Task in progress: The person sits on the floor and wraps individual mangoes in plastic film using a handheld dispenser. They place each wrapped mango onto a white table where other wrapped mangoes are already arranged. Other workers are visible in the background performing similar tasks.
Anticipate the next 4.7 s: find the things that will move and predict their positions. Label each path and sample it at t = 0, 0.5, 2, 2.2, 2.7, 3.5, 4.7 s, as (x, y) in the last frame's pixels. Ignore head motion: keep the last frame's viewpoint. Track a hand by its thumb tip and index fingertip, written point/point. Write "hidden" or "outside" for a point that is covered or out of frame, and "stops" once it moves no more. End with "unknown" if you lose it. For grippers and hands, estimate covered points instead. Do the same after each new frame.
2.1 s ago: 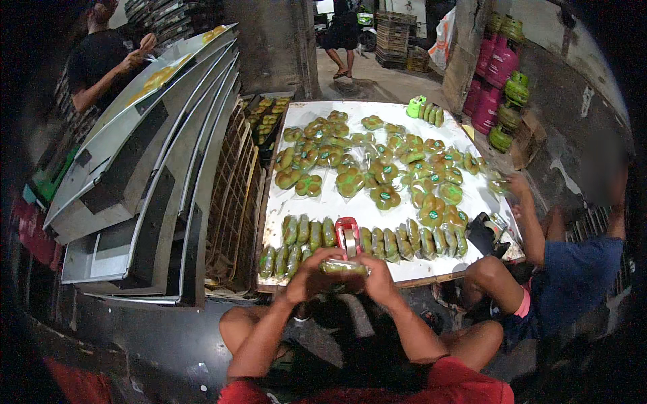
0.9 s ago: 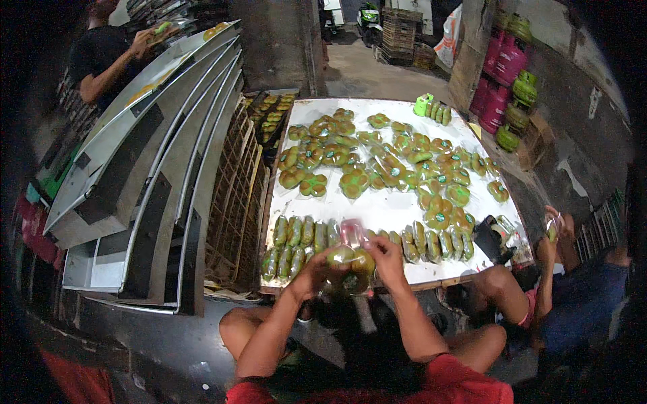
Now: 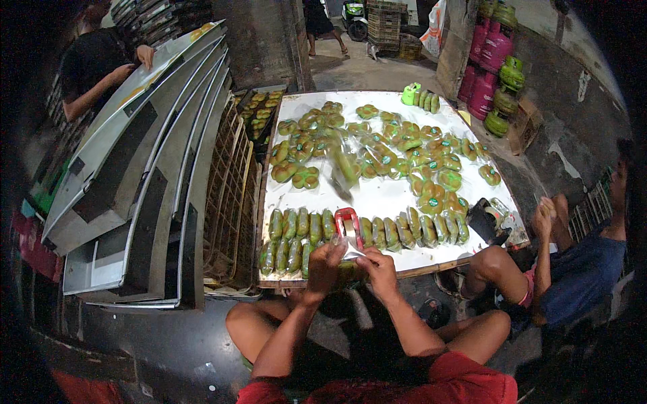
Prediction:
plastic-wrapped green-brown bun: (346, 271) (354, 272) (351, 261) (343, 257) (344, 257) (298, 226) (265, 226)
plastic-wrapped green-brown bun: hidden (386, 205) (386, 205) (386, 205) (386, 205) (386, 205) (360, 271)
left hand: (340, 249)/(338, 251) (350, 253)/(349, 249) (329, 248)/(326, 245) (327, 246)/(321, 242) (328, 252)/(322, 246) (307, 233)/(298, 218) (349, 252)/(356, 253)
right hand: (357, 261)/(357, 258) (360, 252)/(358, 248) (363, 243)/(363, 249) (355, 253)/(362, 255) (360, 261)/(361, 261) (374, 228)/(375, 225) (378, 237)/(376, 244)

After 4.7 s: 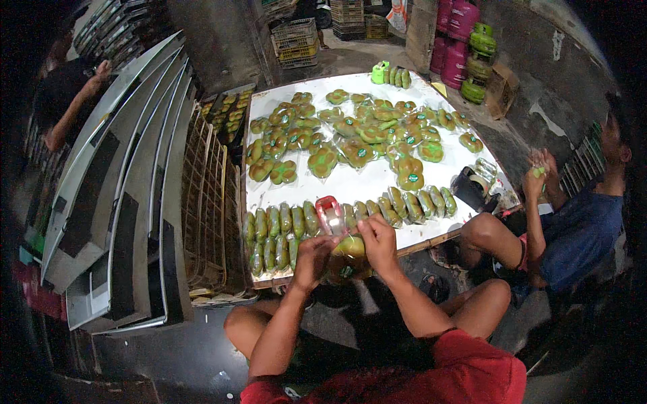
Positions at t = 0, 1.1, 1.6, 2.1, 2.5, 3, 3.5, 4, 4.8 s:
plastic-wrapped green-brown bun: (348, 260) (342, 273) (339, 269) (333, 258) (315, 243) (326, 245) (345, 250) (386, 196) hidden
plastic-wrapped green-brown bun: (407, 167) (407, 167) (407, 167) (407, 167) (407, 167) (407, 167) (407, 167) (407, 167) (391, 155)
left hand: (332, 241)/(340, 241) (336, 242)/(339, 240) (336, 250)/(327, 240) (318, 243)/(321, 246) (296, 235)/(290, 226) (308, 238)/(301, 227) (329, 240)/(323, 230) (373, 250)/(371, 227) (346, 242)/(339, 231)
right hand: (359, 223)/(359, 230) (346, 239)/(345, 239) (342, 241)/(342, 239) (338, 238)/(341, 242) (347, 240)/(355, 242) (348, 249)/(350, 251) (346, 259)/(345, 242) (397, 197)/(404, 185) (392, 159)/(403, 146)

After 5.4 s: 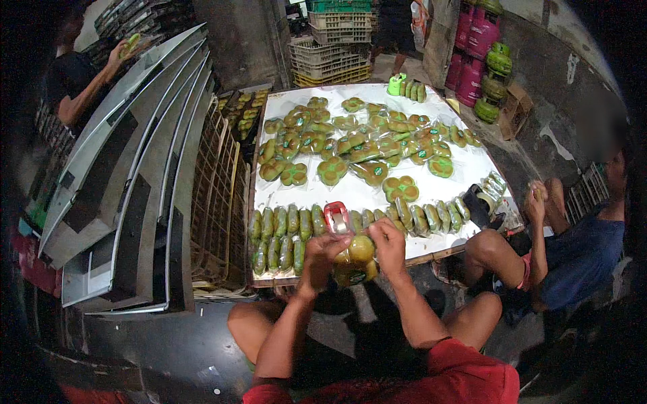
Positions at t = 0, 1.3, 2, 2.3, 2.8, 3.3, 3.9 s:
plastic-wrapped green-brown bun: (354, 261) (352, 267) (353, 257) (348, 251) (314, 241) (348, 248) (373, 254)
left hand: (347, 240)/(350, 242) (351, 246)/(349, 241) (347, 243)/(344, 243) (330, 237)/(328, 235) (296, 232)/(292, 225) (340, 242)/(336, 231) (379, 273)/(366, 252)
right hand: (369, 225)/(369, 229) (356, 241)/(355, 235) (359, 243)/(361, 241) (354, 232)/(354, 233) (342, 250)/(346, 255) (352, 245)/(354, 236) (376, 264)/(385, 246)

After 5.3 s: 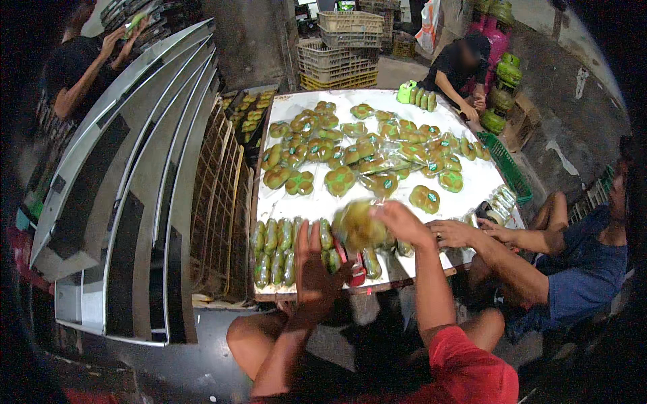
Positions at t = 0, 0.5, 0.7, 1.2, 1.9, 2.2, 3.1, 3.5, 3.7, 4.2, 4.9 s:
plastic-wrapped green-brown bun: (360, 225) (369, 290) (374, 303) (363, 306) (364, 306) (366, 307) (326, 272) (327, 275) (337, 277) (360, 288) (381, 252)
left hand: (355, 250)/(336, 232) (367, 274)/(367, 264) (367, 268)/(368, 270) (357, 269)/(354, 268) (366, 278)/(360, 270) (362, 280)/(353, 271) (307, 256)/(303, 247) (310, 259)/(307, 250) (320, 265)/(316, 253) (350, 270)/(343, 256) (374, 280)/(372, 263)
right hand: (370, 212)/(369, 213) (386, 252)/(385, 252) (390, 262)/(384, 270) (371, 279)/(369, 275) (371, 274)/(369, 272) (372, 277)/(372, 276) (363, 257)/(371, 258) (362, 282)/(371, 278) (365, 286)/(366, 280) (361, 290)/(361, 274) (376, 255)/(390, 238)

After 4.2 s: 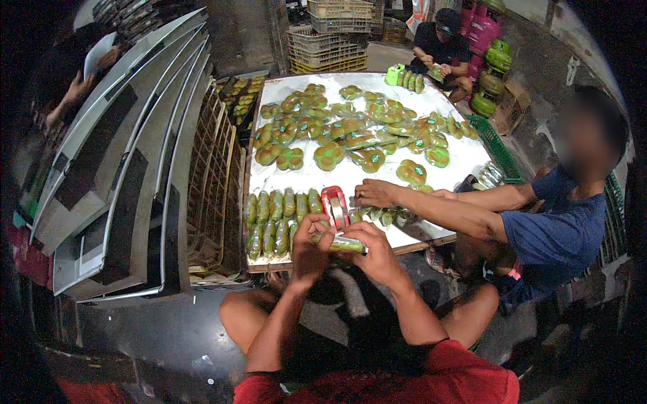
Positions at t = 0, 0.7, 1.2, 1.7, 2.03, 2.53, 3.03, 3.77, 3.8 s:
plastic-wrapped green-brown bun: (344, 244) (366, 219) (363, 199) stops
plastic-wrapped green-brown bun: (428, 202) (428, 202) (428, 202) (348, 222) (369, 253) (358, 259) (337, 253) stops
left hand: (334, 231)/(328, 220) (359, 244)/(356, 226) (354, 244)/(356, 232) (330, 218)/(341, 218) (352, 244)/(362, 230) (355, 243)/(356, 241) (322, 221)/(335, 226) (341, 234)/(338, 227) (341, 235)/(338, 227)
right hand: (347, 253)/(346, 236) (362, 224)/(374, 208) (364, 192)/(380, 184) (347, 248)/(351, 202) (380, 219)/(376, 220) (373, 227)/(372, 232) (349, 241)/(346, 233) (347, 228)/(344, 222) (347, 228)/(344, 221)

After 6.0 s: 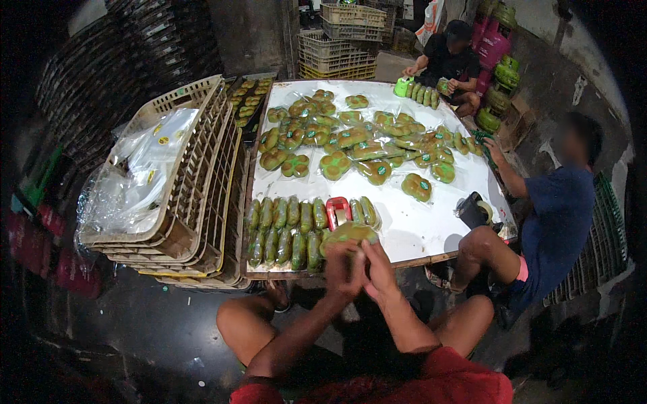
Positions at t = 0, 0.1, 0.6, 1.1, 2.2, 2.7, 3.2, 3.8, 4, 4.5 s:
plastic-wrapped green-brown bun: (349, 239) (363, 221) hidden hidden (385, 211) stops
plastic-wrapped green-brown bun: (335, 166) (335, 166) (340, 162) (340, 168) (436, 278) (350, 291) (350, 280) (352, 299) (350, 297) (349, 273)
left hand: (359, 257)/(352, 243) (375, 262)/(370, 245) (333, 243)/(328, 232) (316, 230)/(323, 229) (335, 243)/(366, 253) (346, 249)/(358, 253) (342, 248)/(352, 247) (351, 268)/(359, 262) (361, 284)/(362, 270) (351, 259)/(351, 253)
right hand: (364, 241)/(366, 229) (378, 220)/(381, 207) (334, 175)/(343, 158) (354, 168)/(344, 161) (387, 240)/(382, 236) (355, 262)/(355, 259) (361, 272)/(361, 272) (363, 258)/(362, 258) (363, 269)/(359, 267) (372, 237)/(372, 238)

